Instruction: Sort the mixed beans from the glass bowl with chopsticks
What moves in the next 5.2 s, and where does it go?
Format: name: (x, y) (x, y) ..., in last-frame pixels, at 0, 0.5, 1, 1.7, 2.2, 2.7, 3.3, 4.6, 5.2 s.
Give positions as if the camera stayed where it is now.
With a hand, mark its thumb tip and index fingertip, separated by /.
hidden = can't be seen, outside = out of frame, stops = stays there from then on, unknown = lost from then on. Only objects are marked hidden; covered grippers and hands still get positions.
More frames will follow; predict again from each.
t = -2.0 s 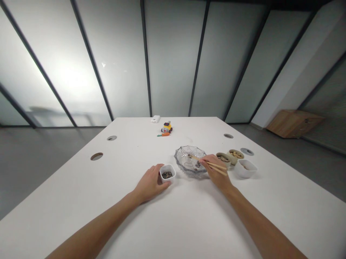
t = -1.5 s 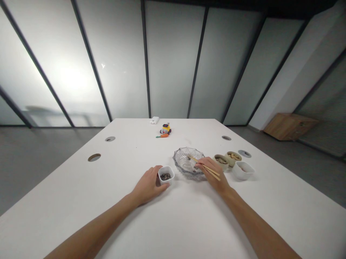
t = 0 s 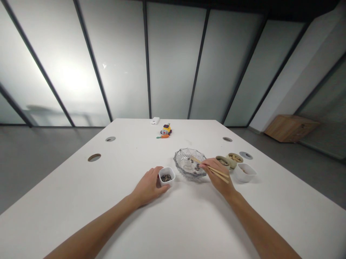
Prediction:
pair of wooden chopsticks: (210, 168) (209, 171) (209, 170) (209, 172) (207, 173) (211, 171) (213, 169) (220, 167) (215, 167)
right hand: (202, 166)/(201, 168) (199, 169)/(198, 170) (200, 167)/(198, 169) (201, 168)/(200, 171) (197, 171)/(198, 174) (201, 167)/(200, 170) (203, 165)/(204, 169) stops

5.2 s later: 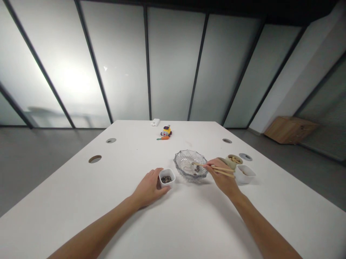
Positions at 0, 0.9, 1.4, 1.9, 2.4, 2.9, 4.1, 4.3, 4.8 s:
small dark seed: hidden hidden hidden hidden hidden (183, 160) (176, 181) stops
right hand: (205, 165)/(206, 169) (208, 165)/(207, 170) (209, 165)/(209, 171) (207, 166)/(210, 172) (206, 167)/(208, 172) (213, 161)/(209, 167) (210, 164)/(211, 169) stops

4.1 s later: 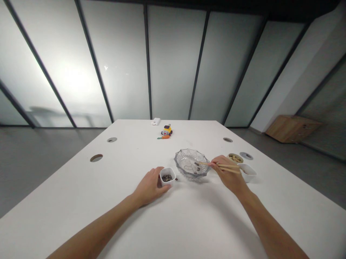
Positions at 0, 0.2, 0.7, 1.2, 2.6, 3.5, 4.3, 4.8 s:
pair of wooden chopsticks: (221, 166) (219, 167) (219, 167) (221, 166) (202, 185) (227, 167) (220, 166) (213, 173)
small white square cup of dark seeds: (168, 176) (168, 177) (167, 176) (168, 177) (162, 171) (166, 175) stops
left hand: (169, 186)/(167, 174) (169, 187)/(167, 175) (169, 186)/(167, 175) (169, 186)/(166, 174) (164, 179)/(160, 168) (168, 184)/(166, 172) stops
right hand: (210, 163)/(211, 168) (209, 164)/(211, 169) (208, 164)/(210, 169) (210, 163)/(211, 167) (190, 183)/(191, 189) (213, 161)/(214, 166) (209, 162)/(210, 166) (201, 167)/(201, 171)

